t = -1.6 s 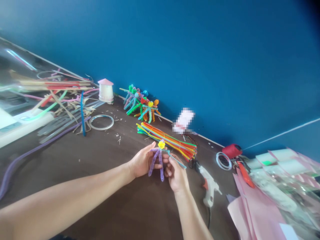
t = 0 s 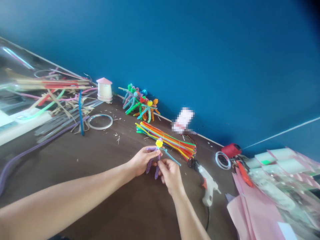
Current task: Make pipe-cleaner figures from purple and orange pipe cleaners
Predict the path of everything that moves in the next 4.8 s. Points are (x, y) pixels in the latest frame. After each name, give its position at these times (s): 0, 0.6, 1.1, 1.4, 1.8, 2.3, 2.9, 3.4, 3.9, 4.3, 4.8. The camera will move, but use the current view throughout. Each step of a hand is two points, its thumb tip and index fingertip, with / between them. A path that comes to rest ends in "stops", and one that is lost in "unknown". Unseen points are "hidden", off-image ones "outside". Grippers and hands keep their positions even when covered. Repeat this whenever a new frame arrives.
purple pipe-cleaner figure with yellow head: (157, 153) (159, 158) (164, 155) (166, 155) (163, 153) (164, 155) (164, 157) (165, 158) (165, 164) (161, 161) (161, 161)
light blue pipe cleaner piece: (173, 158) (169, 159) (171, 172) (165, 179) (147, 145) (147, 147) (145, 148) (148, 149) (159, 156) (177, 161) (180, 160)
left hand: (161, 151)/(162, 150) (163, 155)/(163, 159) (163, 155)/(162, 144) (166, 165)/(169, 149) (164, 155)/(167, 152) (165, 155)/(168, 154) (161, 149)/(165, 150) (162, 151)/(162, 153) (166, 157)/(169, 152) (162, 156)/(163, 154) (162, 154)/(159, 152)
right hand: (158, 160)/(157, 166) (169, 158)/(169, 158) (172, 157)/(172, 160) (171, 159)/(171, 162) (176, 159)/(173, 161) (164, 157)/(163, 159) (169, 155)/(164, 159) (170, 155)/(167, 159) (170, 157)/(166, 161) (169, 160)/(165, 162) (211, 180)/(212, 169)

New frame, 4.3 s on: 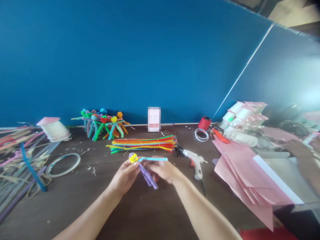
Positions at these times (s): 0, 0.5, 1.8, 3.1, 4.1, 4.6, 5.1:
light blue pipe cleaner piece: (155, 159) (160, 158) (162, 162) (164, 175) (156, 187) stops
black-handled scissors: (177, 151) (177, 151) (159, 188) (155, 176) (178, 145) stops
left hand: (139, 164)/(140, 161) (140, 162)/(139, 161) (140, 161)/(140, 162) (145, 165)/(147, 167) (139, 159)/(140, 161) (143, 160)/(144, 161) (144, 162)/(144, 165)
right hand: (147, 164)/(146, 167) (196, 157)/(194, 148) (167, 191)/(156, 205) (157, 179)/(157, 188) (182, 149)/(183, 146) (149, 160)/(148, 162) (152, 161)/(150, 164)

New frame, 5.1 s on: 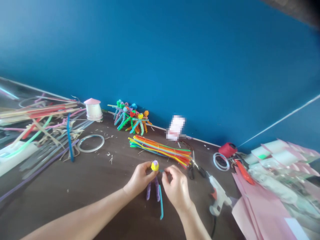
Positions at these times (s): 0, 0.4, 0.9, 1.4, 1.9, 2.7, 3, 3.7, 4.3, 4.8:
purple pipe-cleaner figure with yellow head: (154, 177) (156, 181) (150, 176) (150, 177) (151, 178) (153, 179) (152, 177) (156, 171) (161, 169) (158, 167)
left hand: (159, 170)/(157, 173) (156, 175)/(154, 179) (159, 168)/(157, 170) (158, 169)/(156, 174) (159, 171)/(156, 172) (158, 173)/(156, 175) (160, 170)/(158, 171) (158, 166)/(157, 168) (159, 170)/(165, 168) (158, 167)/(160, 166)
right hand: (167, 173)/(164, 175) (164, 175)/(164, 179) (166, 174)/(162, 171) (164, 172)/(161, 175) (164, 175)/(161, 177) (162, 175)/(164, 179) (160, 175)/(161, 174) (158, 176)/(160, 169) (161, 172)/(159, 174) (159, 172)/(158, 177)

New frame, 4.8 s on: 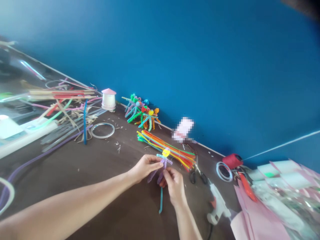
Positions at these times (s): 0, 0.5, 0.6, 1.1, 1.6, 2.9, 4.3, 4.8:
purple pipe-cleaner figure with yellow head: (163, 164) (165, 168) (164, 169) (165, 171) (165, 179) (169, 165) (154, 139) (135, 109)
left hand: (164, 164)/(165, 164) (165, 164)/(163, 169) (166, 166)/(162, 171) (166, 165)/(162, 170) (166, 174)/(162, 179) (169, 169)/(172, 169) (149, 140)/(151, 139) (132, 111)/(132, 111)
right hand: (164, 169)/(161, 174) (167, 169)/(166, 168) (168, 169)/(166, 170) (170, 171)/(165, 170) (169, 176)/(163, 177) (170, 168)/(168, 172) (168, 171)/(164, 168) (165, 171)/(161, 170)

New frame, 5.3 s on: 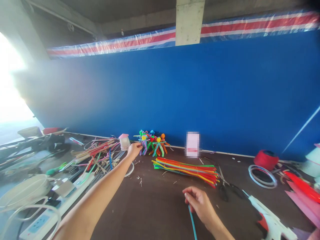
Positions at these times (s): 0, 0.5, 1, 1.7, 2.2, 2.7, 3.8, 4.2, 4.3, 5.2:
bundle of multicolored pipe cleaners: (186, 169) (186, 169) (186, 169) (186, 169) (186, 169) (186, 169) (182, 174) (183, 175) (183, 175) (185, 171)
left hand: (142, 146)/(142, 145) (143, 146)/(143, 147) (142, 146)/(142, 146) (142, 145)/(141, 144) (141, 145)/(136, 141) (168, 174)/(170, 168) (176, 192)/(180, 183) (177, 178)/(179, 170) (180, 177)/(180, 165) (183, 168)/(187, 173)
right hand: (184, 192)/(183, 193) (183, 192)/(182, 194) (184, 193)/(183, 194) (184, 192)/(182, 194) (184, 192)/(183, 194) (189, 193)/(187, 189) (201, 186)/(200, 172) (201, 186)/(199, 177) (201, 186)/(199, 179) (208, 179)/(207, 173)

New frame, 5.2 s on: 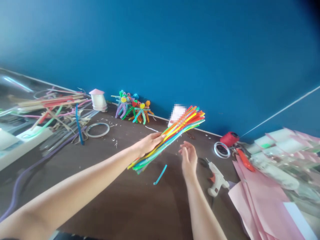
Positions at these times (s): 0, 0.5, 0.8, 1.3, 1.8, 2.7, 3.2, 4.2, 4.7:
bundle of multicolored pipe cleaners: (167, 138) (163, 146) (161, 145) (164, 144) (162, 145) (164, 145) (163, 146) (156, 141) (149, 135)
orange pipe cleaners: hidden hidden hidden hidden (166, 149) (169, 150) (168, 149) (179, 148) (167, 173)
left hand: (165, 136)/(167, 140) (163, 144)/(166, 146) (157, 141)/(166, 145) (158, 141)/(165, 142) (162, 149)/(164, 145) (165, 154)/(163, 140) (166, 154)/(164, 140) (160, 147)/(159, 140) (151, 134)/(152, 134)
right hand: (184, 147)/(185, 143) (165, 156)/(167, 149) (160, 160)/(163, 148) (162, 159)/(166, 155) (169, 154)/(168, 155) (168, 157)/(168, 158) (167, 157)/(168, 159) (180, 152)/(177, 154) (171, 184)/(161, 182)

